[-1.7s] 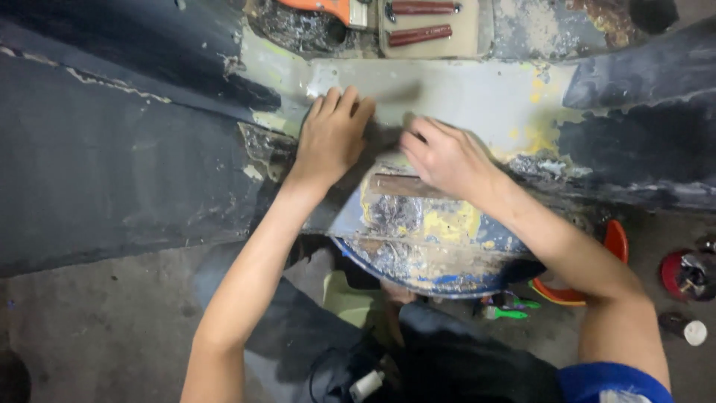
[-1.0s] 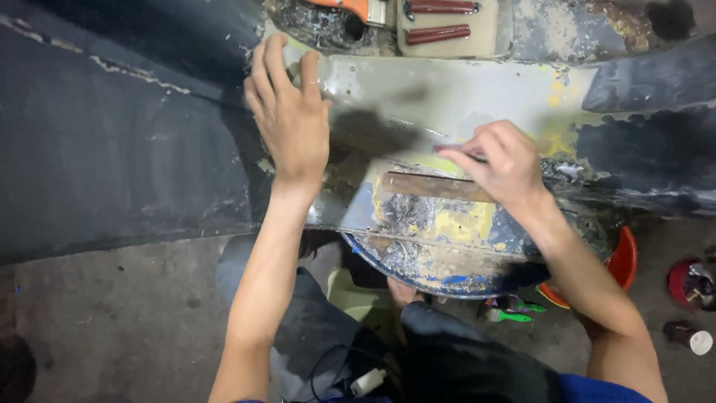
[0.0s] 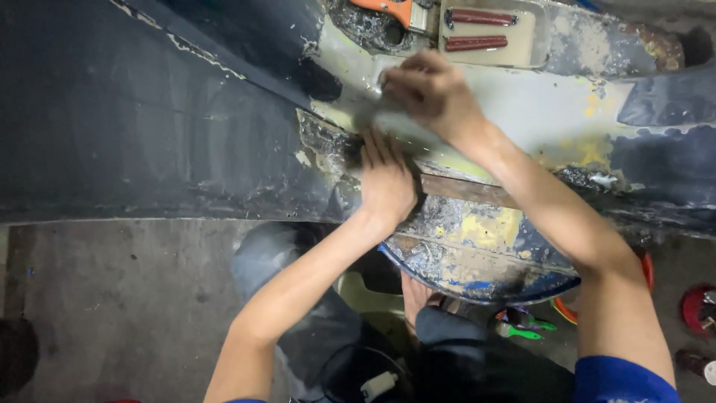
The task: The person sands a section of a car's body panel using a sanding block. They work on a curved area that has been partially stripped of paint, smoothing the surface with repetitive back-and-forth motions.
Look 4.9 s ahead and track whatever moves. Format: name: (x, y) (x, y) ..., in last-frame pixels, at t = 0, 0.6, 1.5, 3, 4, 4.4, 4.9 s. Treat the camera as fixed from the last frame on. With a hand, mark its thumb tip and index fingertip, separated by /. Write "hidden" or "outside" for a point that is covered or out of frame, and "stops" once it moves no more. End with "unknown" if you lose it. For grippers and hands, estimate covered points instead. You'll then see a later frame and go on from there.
dark red sanding block: (397, 82) (392, 100) (357, 89) (327, 76) (360, 97) (354, 35) (346, 49)
left hand: (406, 166)/(387, 137) (431, 163)/(395, 134) (445, 149)/(390, 133) (458, 157)/(392, 137) (463, 166)/(403, 139) stops
right hand: (391, 84)/(389, 70) (388, 106)/(386, 97) (360, 95)/(347, 88) (338, 88)/(317, 67) (361, 96)/(350, 93) (334, 41)/(332, 20) (319, 49)/(320, 34)

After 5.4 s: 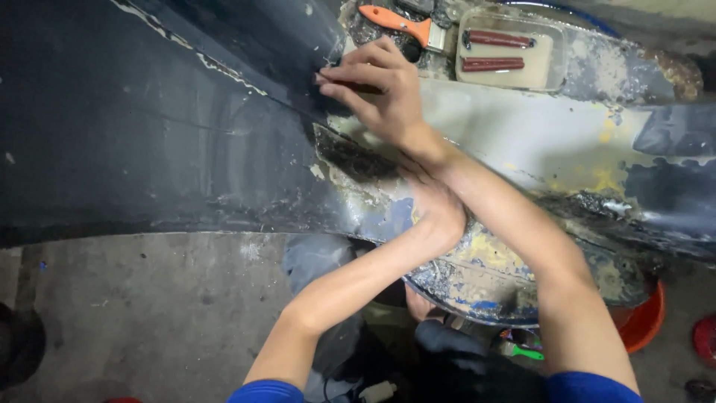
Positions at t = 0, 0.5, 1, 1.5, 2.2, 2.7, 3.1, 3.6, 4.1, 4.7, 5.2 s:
dark red sanding block: (349, 84) (340, 30) (345, 63) (327, 71) (303, 64) (372, 109) (409, 128) (521, 182) (573, 184) (589, 176) (591, 174)
left hand: (456, 184)/(425, 160) (453, 180)/(424, 153) (453, 197)/(430, 166) (453, 195)/(427, 162) (454, 193)/(424, 157) (468, 192)/(420, 158) (476, 194)/(423, 161) (480, 203)/(429, 164) stops
right hand: (325, 86)/(325, 71) (320, 48)/(312, 22) (320, 78)/(342, 58) (303, 90)/(322, 14) (296, 71)/outside (365, 125)/(353, 23) (402, 152)/(392, 57) (495, 204)/(504, 112) (552, 204)/(566, 173) (587, 175)/(591, 165) (582, 166)/(593, 168)

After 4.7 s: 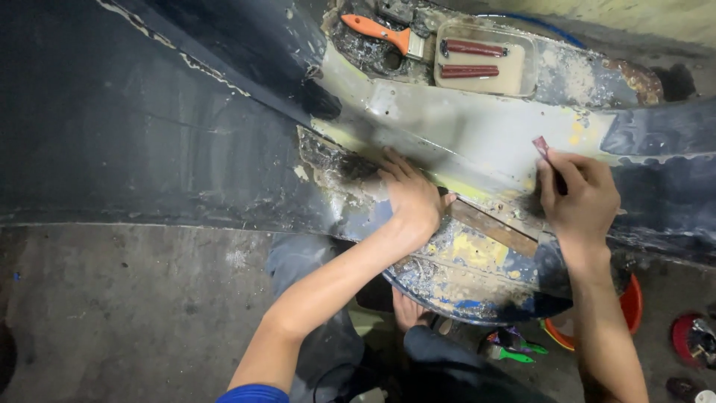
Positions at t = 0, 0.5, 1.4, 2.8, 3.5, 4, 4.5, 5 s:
dark red sanding block: (552, 163) (555, 162) (564, 157) (540, 110) (595, 183) (592, 190) (599, 152) (590, 138)
left hand: (453, 193)/(402, 161) (453, 195)/(404, 160) (453, 196)/(405, 160) (459, 212)/(439, 189) (460, 214)/(441, 190) stops
right hand: (550, 163)/(553, 153) (546, 155)/(556, 156) (553, 146)/(567, 160) (531, 103)/(549, 120) (596, 179)/(590, 177) (591, 196)/(596, 197) (593, 148)/(593, 166) (586, 136)/(583, 152)

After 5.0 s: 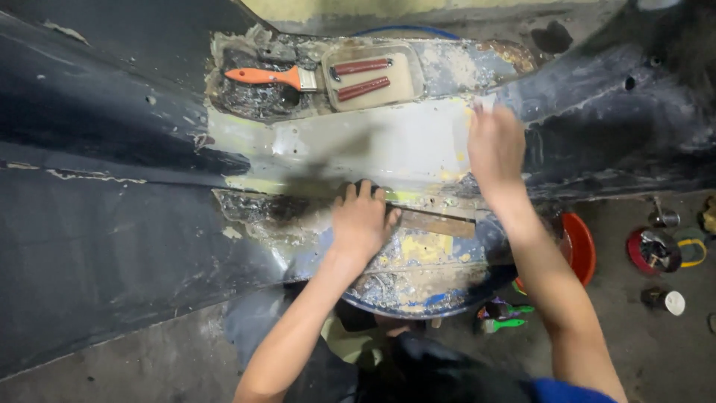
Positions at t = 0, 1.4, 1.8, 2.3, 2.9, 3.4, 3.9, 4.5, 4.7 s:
dark red sanding block: (479, 112) (501, 146) (494, 139) (486, 138) (487, 125) (490, 141) (492, 152) (490, 159) (488, 132)
left hand: (397, 213)/(376, 200) (382, 228)/(387, 209) (382, 230)/(387, 211) (384, 228)/(388, 208) stops
right hand: (475, 111)/(478, 125) (505, 145)/(504, 165) (488, 144)/(491, 152) (487, 149)/(487, 135) (480, 134)/(484, 137) (490, 137)/(489, 147) (490, 146)/(493, 163) (490, 157)/(491, 156) (486, 132)/(486, 140)

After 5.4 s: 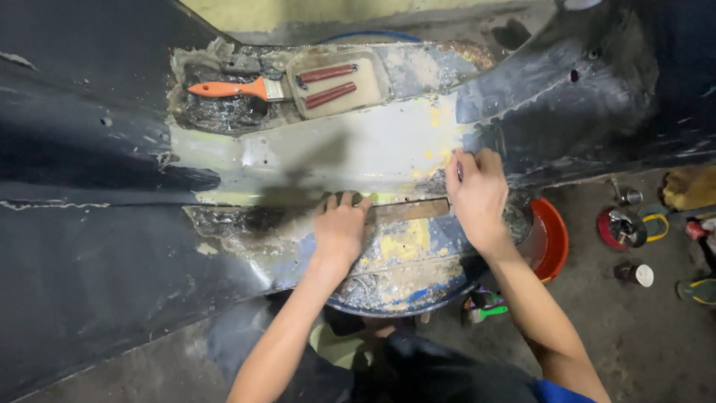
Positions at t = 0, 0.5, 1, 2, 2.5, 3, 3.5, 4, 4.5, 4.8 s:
dark red sanding block: (460, 167) (461, 163) (463, 166) (465, 173) (466, 176) (463, 167) (457, 135) (454, 143) (451, 151) (450, 156)
right hand: (457, 153)/(457, 160) (460, 149)/(462, 163) (461, 156)/(463, 168) (459, 160)/(461, 171) (458, 166)/(462, 175) (456, 157)/(459, 164) (452, 136)/(457, 137) (446, 94)/(453, 99) (435, 102)/(441, 105) (452, 173)/(449, 154)

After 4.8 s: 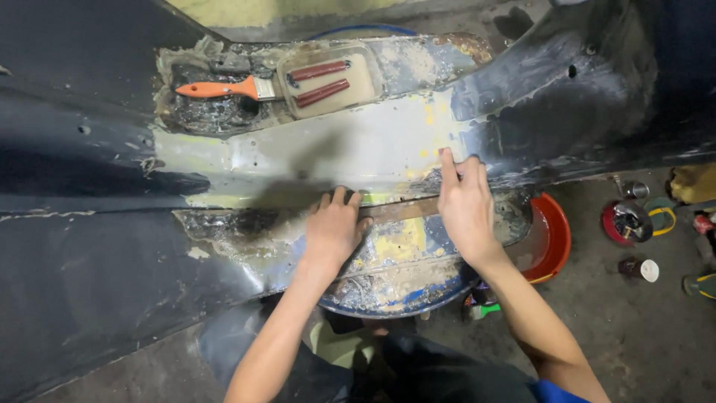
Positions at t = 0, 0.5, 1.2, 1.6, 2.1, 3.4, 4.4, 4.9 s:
dark red sanding block: (443, 154) (437, 149) (452, 166) (495, 149) (481, 129) (454, 133) (473, 136) (469, 128)
right hand: (446, 172)/(442, 152) (439, 155)/(436, 139) (457, 171)/(458, 157) (479, 172)/(483, 154) (477, 142)/(480, 141) (457, 142)/(458, 141) (475, 131)/(467, 135) (483, 125)/(465, 131)

